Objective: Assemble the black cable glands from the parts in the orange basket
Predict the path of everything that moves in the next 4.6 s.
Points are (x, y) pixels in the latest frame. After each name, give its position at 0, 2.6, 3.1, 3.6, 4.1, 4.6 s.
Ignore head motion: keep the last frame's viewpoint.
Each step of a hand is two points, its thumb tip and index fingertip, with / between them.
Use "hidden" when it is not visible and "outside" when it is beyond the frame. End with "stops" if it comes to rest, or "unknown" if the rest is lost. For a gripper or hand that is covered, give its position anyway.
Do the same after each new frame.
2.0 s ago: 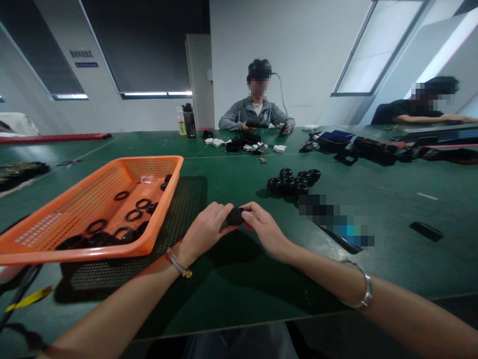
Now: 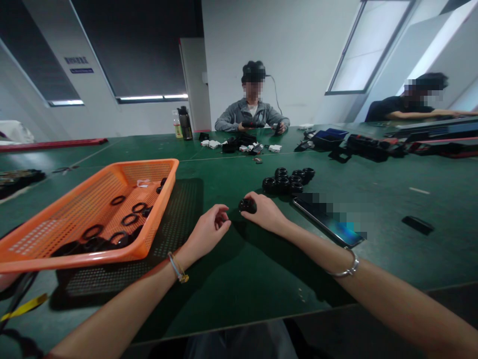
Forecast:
bunch of black cable gland parts: hidden (128, 209) (110, 238) (132, 211) (153, 183) (229, 224)
left hand: (229, 221)/(230, 212) (138, 219)/(134, 219) (104, 250)/(116, 246) unknown
right hand: (243, 213)/(243, 203) (258, 205)/(260, 204) (256, 207)/(259, 203) (256, 207)/(259, 202) (246, 206)/(245, 205) (239, 225)/(232, 225)

